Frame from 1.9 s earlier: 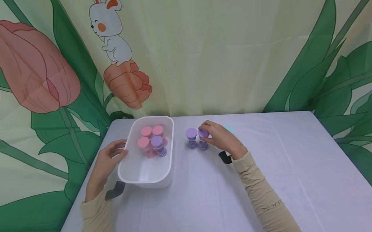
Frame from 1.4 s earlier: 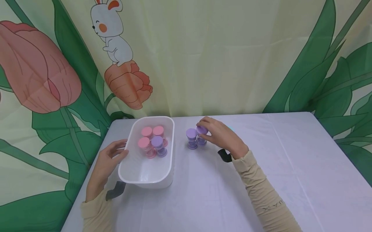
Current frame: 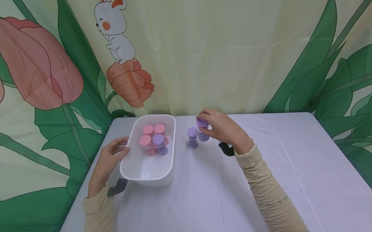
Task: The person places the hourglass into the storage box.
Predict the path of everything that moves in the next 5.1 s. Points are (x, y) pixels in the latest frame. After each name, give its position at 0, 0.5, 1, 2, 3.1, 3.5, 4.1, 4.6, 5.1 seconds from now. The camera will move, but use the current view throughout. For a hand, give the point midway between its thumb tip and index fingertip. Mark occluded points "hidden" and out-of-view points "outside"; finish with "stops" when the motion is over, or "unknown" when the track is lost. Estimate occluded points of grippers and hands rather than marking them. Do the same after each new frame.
purple hourglass: (203, 130) (200, 126) (192, 125) (173, 129) (156, 137) (151, 141) (147, 147) (145, 152) (146, 155)
right hand: (202, 126) (199, 122) (191, 120) (170, 124) (151, 133) (145, 137) (140, 144) (137, 150) (137, 152)

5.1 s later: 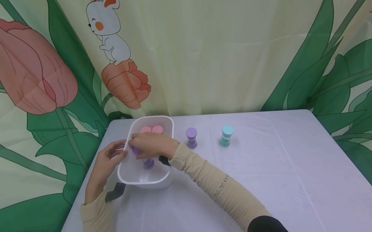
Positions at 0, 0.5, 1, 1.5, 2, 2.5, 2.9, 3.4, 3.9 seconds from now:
right hand: (134, 155) (136, 157) (137, 160) (136, 157) (141, 153) (149, 149) (156, 144) (166, 137) (177, 134)

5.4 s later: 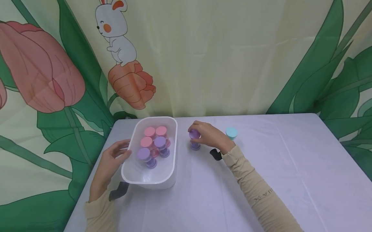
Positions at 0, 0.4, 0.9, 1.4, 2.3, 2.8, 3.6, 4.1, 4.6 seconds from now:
purple hourglass: (195, 140) (195, 141) (192, 137) (191, 136) (187, 133) (184, 133) (175, 137) (170, 139) (163, 143)
right hand: (192, 138) (191, 137) (189, 133) (188, 132) (182, 128) (179, 128) (170, 131) (164, 134) (158, 138)

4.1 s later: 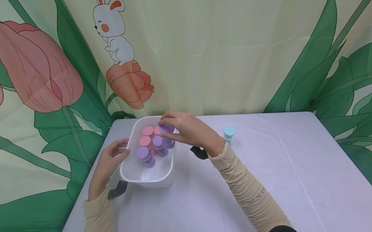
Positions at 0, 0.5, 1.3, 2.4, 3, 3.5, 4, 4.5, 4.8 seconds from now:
purple hourglass: (168, 136) (162, 140) (160, 147) (158, 152) (157, 154) stops
right hand: (162, 132) (156, 137) (153, 145) (151, 152) (152, 156) (153, 158) (154, 157) (155, 154) (161, 150)

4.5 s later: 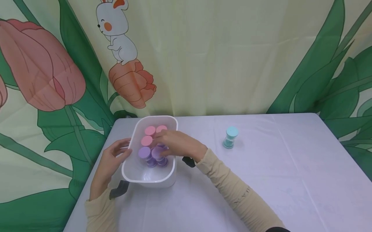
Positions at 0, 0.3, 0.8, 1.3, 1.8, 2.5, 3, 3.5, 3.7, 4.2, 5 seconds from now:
right hand: (158, 154) (163, 150) (170, 145) (181, 141) (192, 138) (209, 136) (218, 136) (226, 135) (228, 135) (230, 135) (226, 130)

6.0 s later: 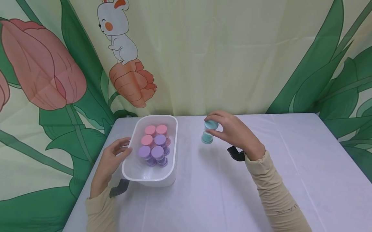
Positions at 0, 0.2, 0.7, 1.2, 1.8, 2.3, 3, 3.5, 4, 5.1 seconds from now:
teal hourglass: (209, 132) (206, 132) (197, 131) (190, 132) (180, 134) (173, 139) (164, 146) (164, 154) (164, 159) (161, 166)
right hand: (209, 128) (206, 129) (197, 128) (189, 129) (177, 132) (169, 136) (159, 143) (158, 152) (160, 160) (157, 170)

